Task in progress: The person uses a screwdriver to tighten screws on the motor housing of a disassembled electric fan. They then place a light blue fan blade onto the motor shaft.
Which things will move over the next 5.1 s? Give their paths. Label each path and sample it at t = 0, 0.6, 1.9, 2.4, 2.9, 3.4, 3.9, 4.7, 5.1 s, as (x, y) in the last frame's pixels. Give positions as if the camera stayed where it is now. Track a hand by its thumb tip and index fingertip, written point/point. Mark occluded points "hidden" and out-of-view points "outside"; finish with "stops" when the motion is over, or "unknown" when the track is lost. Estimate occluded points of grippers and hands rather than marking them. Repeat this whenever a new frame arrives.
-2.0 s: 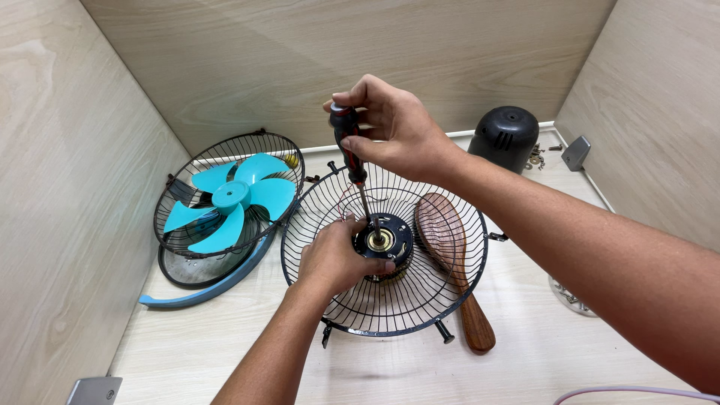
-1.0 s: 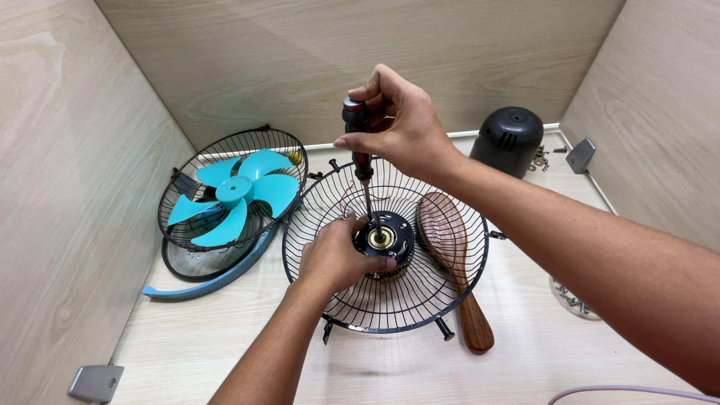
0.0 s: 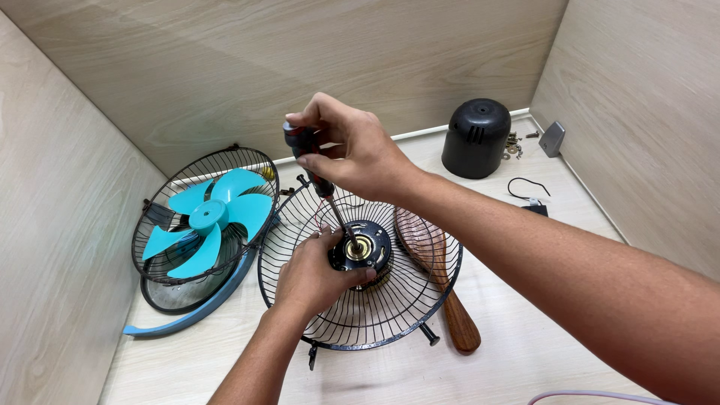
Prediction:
red and black screwdriver: (321, 182) (323, 180) (329, 182) (323, 182) (324, 184) (329, 182) (327, 167) (507, 199) (498, 238)
right hand: (303, 157)/(303, 132) (307, 161)/(310, 126) (291, 164)/(314, 123) (309, 158)/(294, 119) (298, 156)/(305, 130) (296, 148)/(313, 124) (313, 134)/(333, 106) (540, 188)/(561, 194) (530, 234)/(549, 241)

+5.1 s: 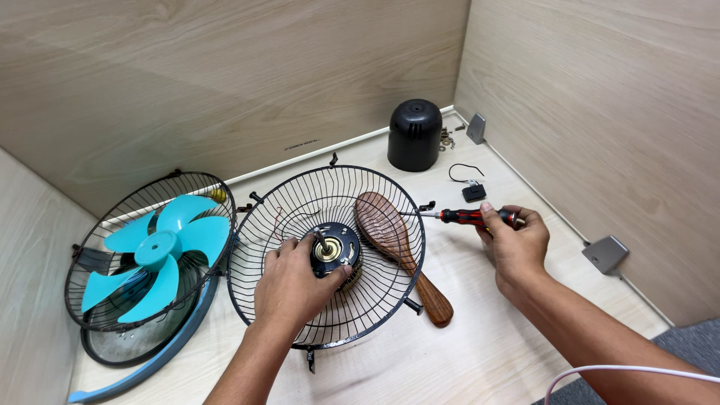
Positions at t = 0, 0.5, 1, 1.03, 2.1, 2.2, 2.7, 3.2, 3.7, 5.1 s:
red and black screwdriver: (459, 216) (452, 246) (455, 251) (456, 252) hidden hidden hidden hidden hidden hidden
fan motor with black wire grille: (330, 251) (327, 252) (329, 251) (329, 250) (328, 248) (327, 248) (326, 249) (322, 252) (318, 258) (307, 269)
left hand: (351, 275)/(309, 246) (347, 275)/(310, 247) (344, 280)/(312, 249) (344, 279)/(312, 249) (338, 296)/(312, 237) (337, 298)/(310, 237) (349, 317)/(311, 237) (335, 307)/(301, 252) (258, 274)/(230, 251) (174, 279)/(152, 296)
right hand: (486, 207)/(500, 211) (468, 255)/(491, 256) (474, 258)/(487, 260) (478, 252)/(489, 256) (432, 243)/(440, 226) (432, 240)/(440, 224) (432, 224)/(433, 214) (404, 219)/(417, 214) (405, 215)/(417, 222) (339, 228)/(358, 244)

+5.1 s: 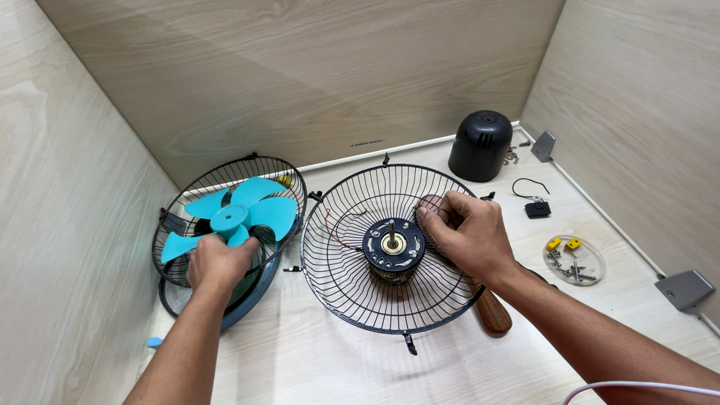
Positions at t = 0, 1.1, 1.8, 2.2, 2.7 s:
light blue fan blade: (229, 219) (395, 213) (405, 213) (400, 210) (396, 212)
left hand: (257, 243)/(236, 255) (385, 280)/(368, 244) (399, 283)/(373, 248) (399, 276)/(372, 243) (397, 276)/(369, 248)
right hand: (424, 213)/(439, 231) (452, 199)/(467, 187) (459, 205)/(484, 192) (451, 201)/(474, 187) (446, 201)/(477, 175)

